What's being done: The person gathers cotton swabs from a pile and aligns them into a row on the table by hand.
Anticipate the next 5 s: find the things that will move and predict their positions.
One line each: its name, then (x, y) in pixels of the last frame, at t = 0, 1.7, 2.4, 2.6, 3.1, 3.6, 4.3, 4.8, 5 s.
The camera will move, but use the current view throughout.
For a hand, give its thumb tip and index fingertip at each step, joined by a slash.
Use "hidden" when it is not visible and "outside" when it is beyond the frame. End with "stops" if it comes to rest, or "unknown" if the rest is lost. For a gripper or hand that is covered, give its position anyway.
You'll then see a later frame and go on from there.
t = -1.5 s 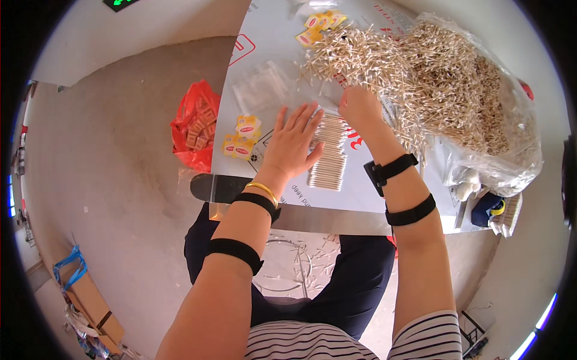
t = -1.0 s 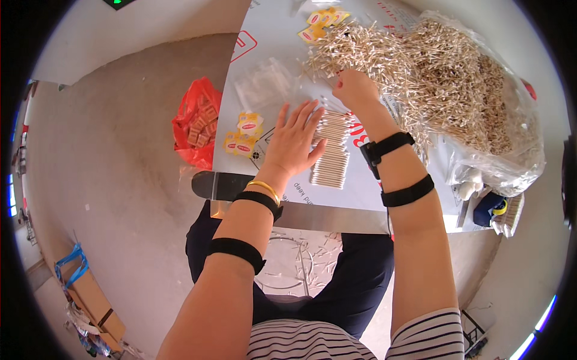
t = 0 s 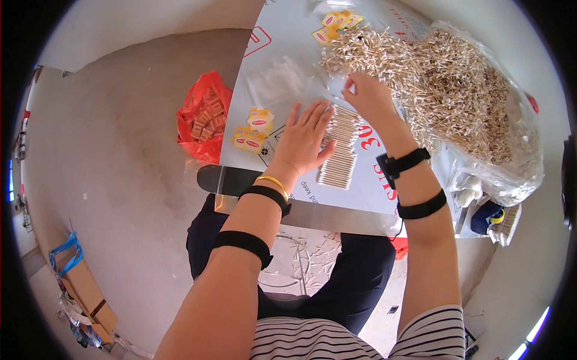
right hand: (345, 95)/(349, 90) (351, 80)/(351, 76) (349, 98)/(356, 92) (345, 93)/(353, 91) (357, 91)/(359, 89) (355, 91)/(361, 86) (358, 118)/(360, 115) (357, 117)/(358, 114) (358, 112)/(361, 109)

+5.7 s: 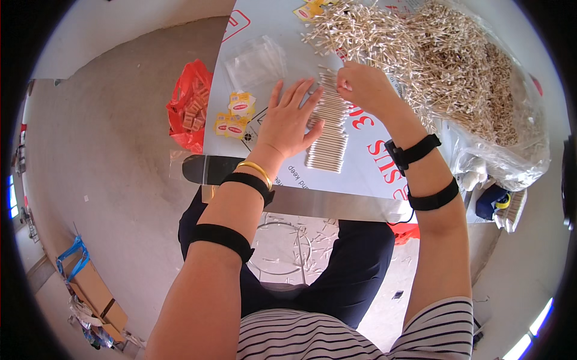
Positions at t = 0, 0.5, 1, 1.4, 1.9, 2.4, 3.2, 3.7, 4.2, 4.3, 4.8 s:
right hand: (342, 87)/(343, 85) (359, 85)/(359, 83) (366, 130)/(369, 110) (362, 128)/(367, 105) stops

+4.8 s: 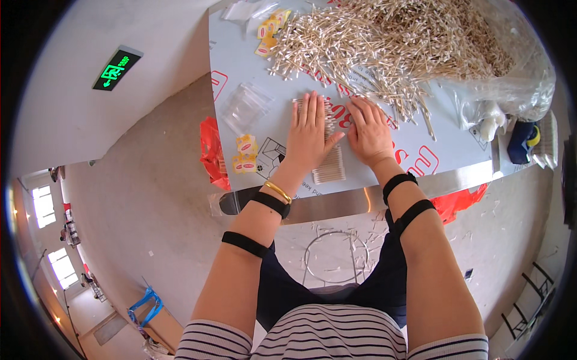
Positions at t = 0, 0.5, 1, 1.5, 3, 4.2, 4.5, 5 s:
right hand: (355, 125)/(349, 103) (352, 124)/(349, 102) (352, 124)/(349, 102) (328, 140)/(342, 105) (334, 141)/(341, 113) (343, 151)/(348, 121) (338, 152)/(345, 122) (345, 149)/(349, 132)

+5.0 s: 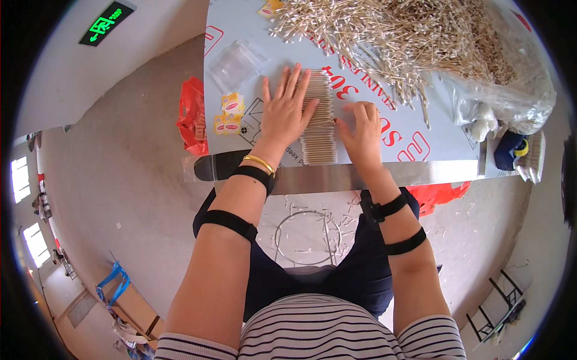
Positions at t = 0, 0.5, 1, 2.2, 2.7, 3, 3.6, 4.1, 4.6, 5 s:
right hand: (338, 123)/(345, 106) (336, 132)/(337, 127) (335, 129)/(337, 126) (439, 203)/(440, 200) (347, 130)/(345, 123) (339, 126)/(339, 121) (338, 124)/(337, 120) (358, 120)/(359, 112) (360, 122)/(362, 108) (358, 123)/(361, 107)

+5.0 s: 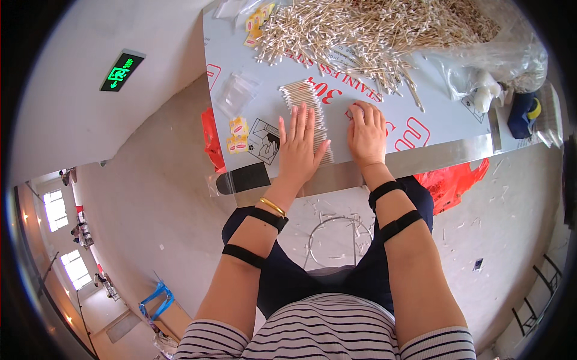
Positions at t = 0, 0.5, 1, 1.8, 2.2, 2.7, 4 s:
left hand: (330, 141)/(310, 109) (333, 141)/(317, 109) (323, 101)/(302, 77) (301, 55)/(292, 50) (288, 64)/(284, 58) (300, 52)/(293, 56) (284, 70)/(283, 67)

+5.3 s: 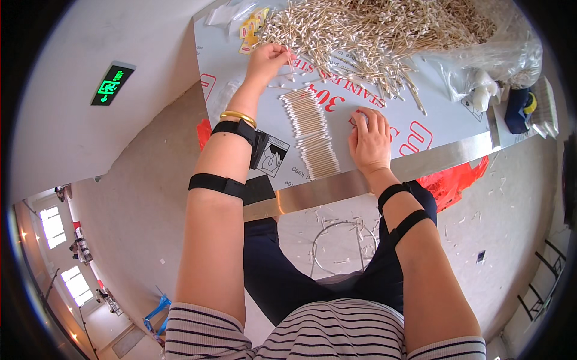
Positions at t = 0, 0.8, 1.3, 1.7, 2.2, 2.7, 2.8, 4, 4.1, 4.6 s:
left hand: (289, 53)/(289, 52) (292, 76)/(294, 72) (269, 88)/(271, 84) (269, 91)/(268, 90) (278, 78)/(278, 71) (282, 77)/(280, 76) (284, 76)/(282, 76) (279, 77)/(278, 75) (286, 73)/(285, 70) (298, 68)/(296, 70)

